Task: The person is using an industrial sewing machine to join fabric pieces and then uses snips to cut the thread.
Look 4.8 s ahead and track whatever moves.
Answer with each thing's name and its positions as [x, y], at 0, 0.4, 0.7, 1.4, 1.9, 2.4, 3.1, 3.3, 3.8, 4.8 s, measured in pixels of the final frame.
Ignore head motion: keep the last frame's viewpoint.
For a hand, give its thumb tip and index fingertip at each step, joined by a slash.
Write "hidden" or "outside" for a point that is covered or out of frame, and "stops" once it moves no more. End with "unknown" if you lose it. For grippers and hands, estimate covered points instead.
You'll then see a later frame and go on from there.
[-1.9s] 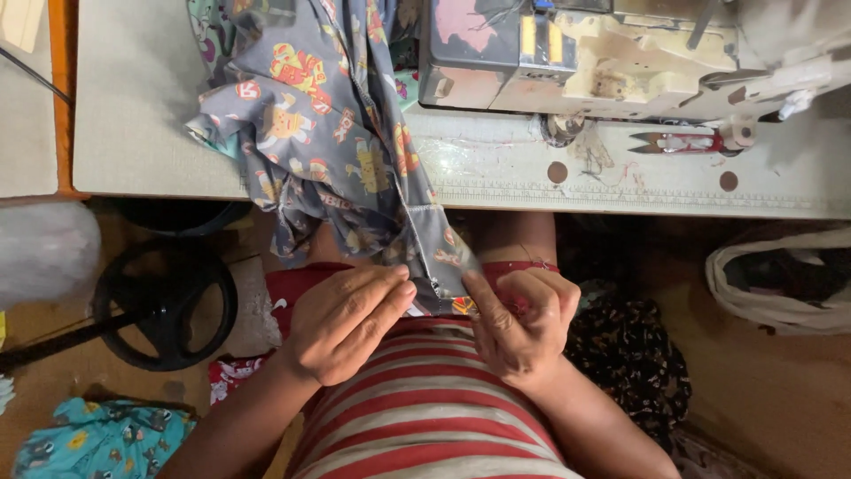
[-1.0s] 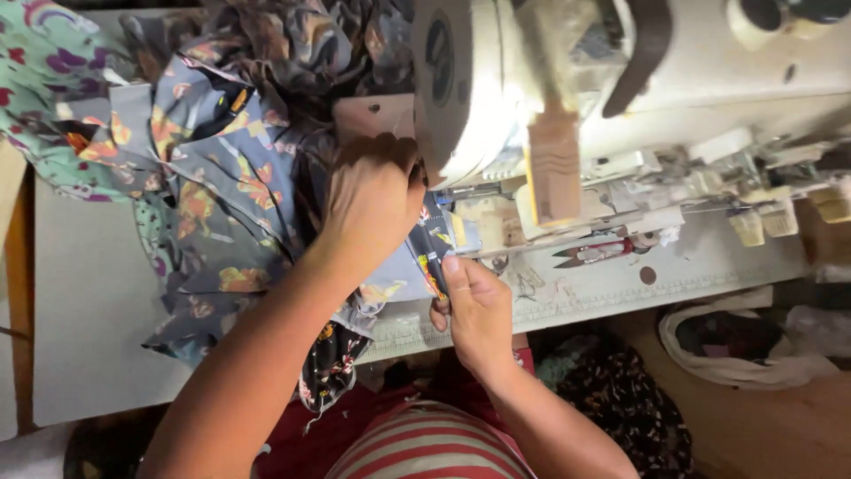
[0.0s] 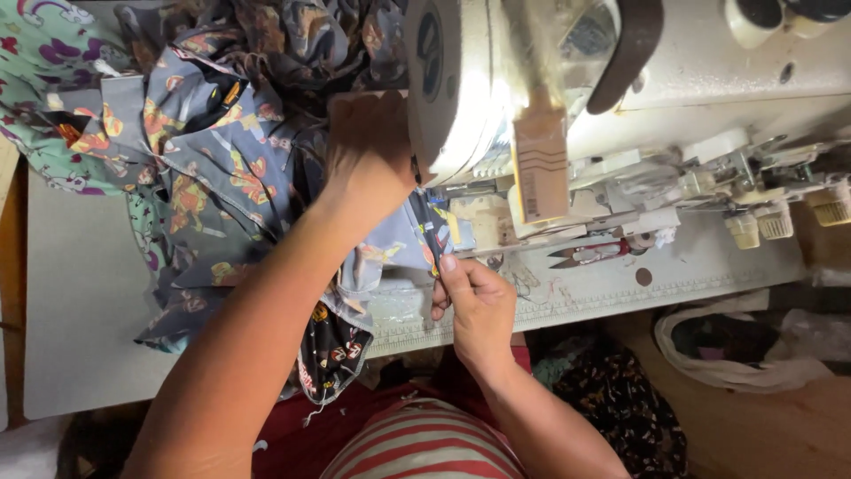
grey cartoon-print shirt: [253, 200] [230, 186] [273, 236] [271, 266] [243, 227] [249, 202] [231, 214] [234, 223] [244, 242] [235, 240]
left hand: [413, 152]/[410, 139] [429, 165]/[419, 149] [398, 191]/[406, 169] [401, 189]/[372, 181] [430, 288]/[402, 275] [411, 241]/[411, 239] [427, 234]/[407, 228] [427, 225]/[418, 226] [428, 265]/[434, 274] [454, 273]/[420, 267]
right hand: [449, 257]/[434, 277] [479, 232]/[466, 254] [491, 236]/[458, 222] [464, 228]/[440, 227] [416, 316]/[415, 318] [418, 323]/[425, 323] [428, 278]/[428, 241] [443, 270]/[432, 257] [424, 338]/[434, 337] [429, 286]/[428, 278]

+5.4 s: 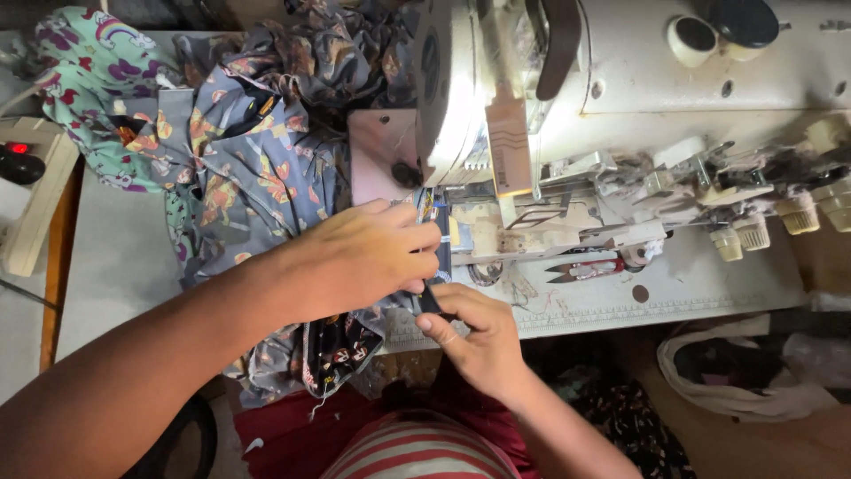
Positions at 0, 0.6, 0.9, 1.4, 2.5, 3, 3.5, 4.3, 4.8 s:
grey cartoon-print shirt: [266, 213] [267, 194] [270, 193] [272, 203] [268, 206] [249, 205] [259, 215] [234, 233] [232, 226]
red-handled thread snips: [586, 270] [586, 270] [586, 270] [586, 270] [586, 270] [586, 270] [586, 270] [570, 276] [451, 265]
left hand: [429, 279]/[407, 274] [408, 253]/[399, 247] [411, 243]/[405, 255] [422, 262]/[422, 276] [405, 222]/[418, 222] [437, 176]/[418, 191] [425, 163]/[409, 154] [332, 226]/[320, 202] [348, 249]/[342, 260]
right hand: [415, 315]/[418, 317] [418, 306]/[423, 295] [421, 300]/[430, 292] [426, 286]/[427, 273] [439, 258]/[441, 224] unknown

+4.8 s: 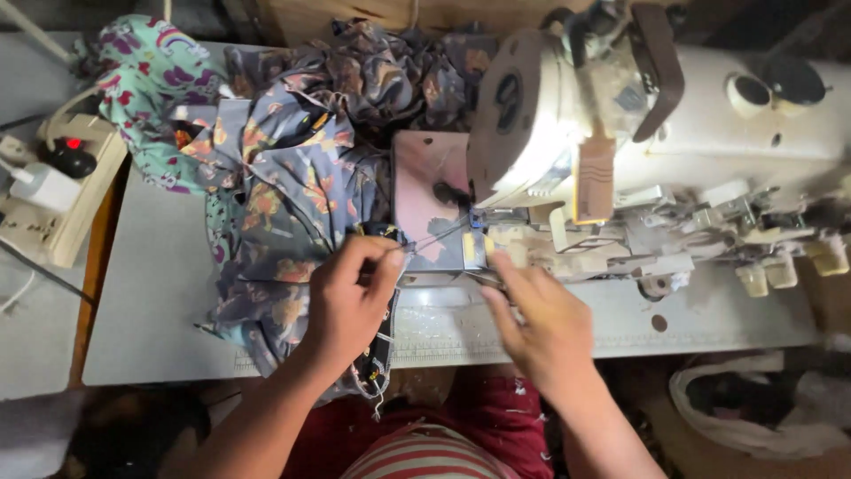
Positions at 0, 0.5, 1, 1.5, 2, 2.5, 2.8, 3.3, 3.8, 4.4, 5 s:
grey cartoon-print shirt: [293, 226] [306, 220] [299, 229] [301, 234] [298, 236] [297, 238] [298, 240] [305, 264] [314, 296] [310, 301] [310, 303]
red-handled thread snips: [489, 279] [449, 272] [501, 270] [503, 317] [459, 322] [456, 334] [482, 368] [453, 432] [470, 444] hidden hidden
left hand: [398, 256]/[389, 266] [387, 283]/[384, 298] [407, 314]/[404, 321] [429, 309]/[428, 310] [442, 344]/[432, 332] [450, 360]/[442, 353] [431, 380]/[425, 372] [407, 380]/[404, 392] [431, 437]/[429, 419] [435, 431]/[432, 413] [440, 435]/[438, 412]
right hand: [480, 293]/[491, 260] [448, 273]/[449, 261] [463, 271]/[462, 282] [467, 321]/[479, 291] [453, 325]/[461, 309] [460, 341]/[459, 329] [473, 346]/[466, 340] [447, 428]/[448, 390] [459, 456]/[466, 428] [455, 450]/[460, 418] [465, 433]/[467, 422]

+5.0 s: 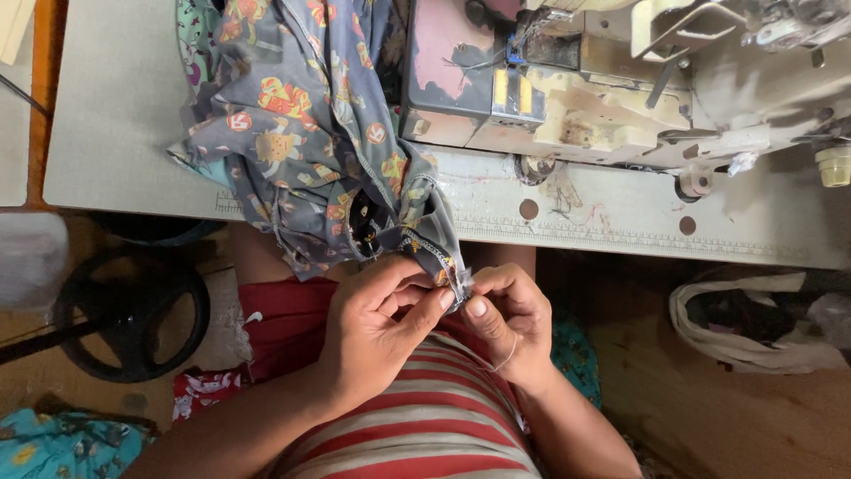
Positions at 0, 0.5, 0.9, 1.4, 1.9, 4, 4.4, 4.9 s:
grey cartoon-print shirt: [306, 133] [303, 135] [307, 133] [307, 132] [308, 132] [316, 134] [305, 157] [295, 156]
red-handled thread snips: hidden hidden hidden hidden hidden [636, 171] [627, 184] [600, 221]
right hand: [472, 301]/[474, 294] [465, 312]/[479, 286] [468, 304]/[474, 293] [463, 315]/[479, 287] [476, 297]/[483, 289] [515, 227]/[525, 207] [636, 189]/[632, 175] [617, 228]/[617, 201]

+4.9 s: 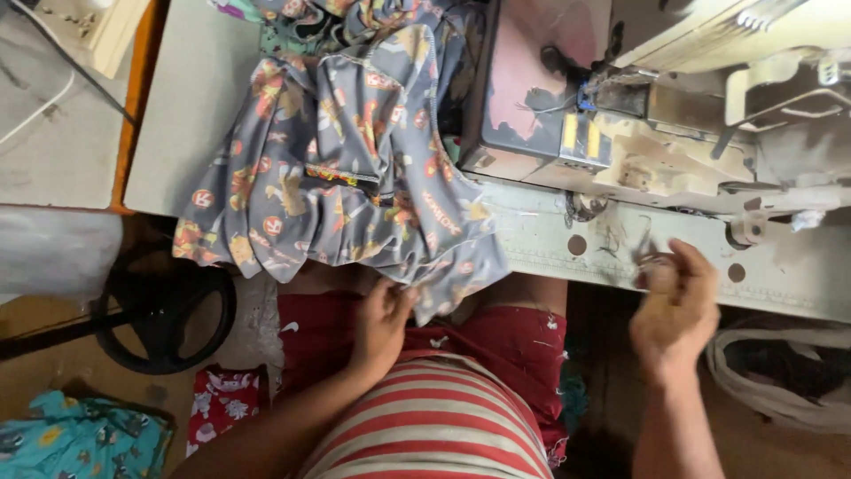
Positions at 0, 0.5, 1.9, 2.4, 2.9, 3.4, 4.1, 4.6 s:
grey cartoon-print shirt: [346, 173] [343, 179] [357, 176] [353, 173] [392, 177] [329, 176] [331, 140] [323, 144]
red-handled thread snips: [652, 263] [505, 200] [511, 317] [540, 288] [636, 236] stops
left hand: [414, 293]/[412, 285] [391, 331]/[396, 315] [489, 330]/[506, 269] [479, 329]/[491, 258] [480, 346]/[487, 293] outside [452, 266]/[449, 292] [462, 301]/[475, 283]
right hand: [667, 271]/[668, 244] [504, 207]/[515, 193] [509, 323]/[527, 309] [551, 294]/[553, 281] [636, 313]/[628, 285] [549, 353]/[537, 342] [526, 279]/[513, 301] [509, 303]/[499, 294]

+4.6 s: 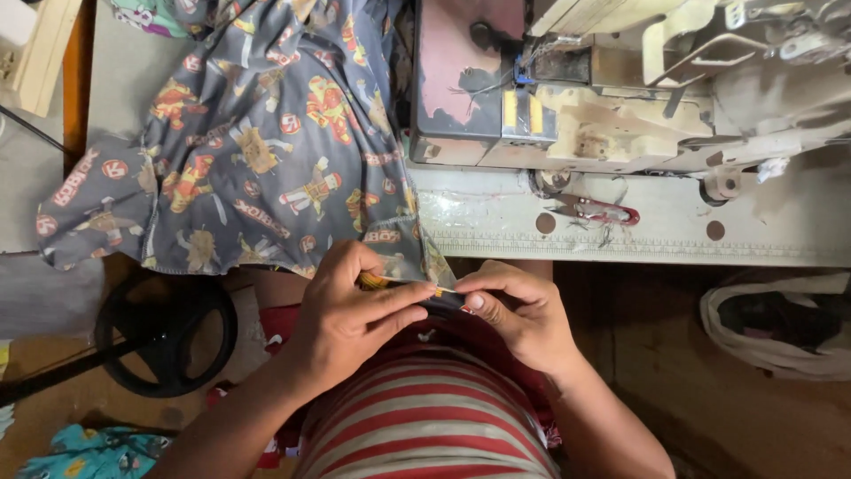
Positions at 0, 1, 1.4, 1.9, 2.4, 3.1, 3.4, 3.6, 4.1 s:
grey cartoon-print shirt: [259, 160] [255, 157] [258, 161] [266, 85] [278, 75] [284, 66] [281, 45] [280, 54] [291, 41]
left hand: [418, 301]/[427, 281] [397, 299]/[418, 285] [387, 296]/[399, 290] [493, 29]/[469, 44] [500, 34]/[503, 35] [502, 30]/[504, 24] outside [510, 40]/[512, 26] [494, 64]/[482, 69]
right hand: [466, 297]/[456, 288] [461, 308]/[450, 276] [481, 302]/[472, 283] [503, 139]/[500, 190] [520, 153]/[504, 201] [509, 165]/[498, 174] [519, 130]/[491, 178] [549, 136]/[520, 166] [559, 123]/[516, 89]

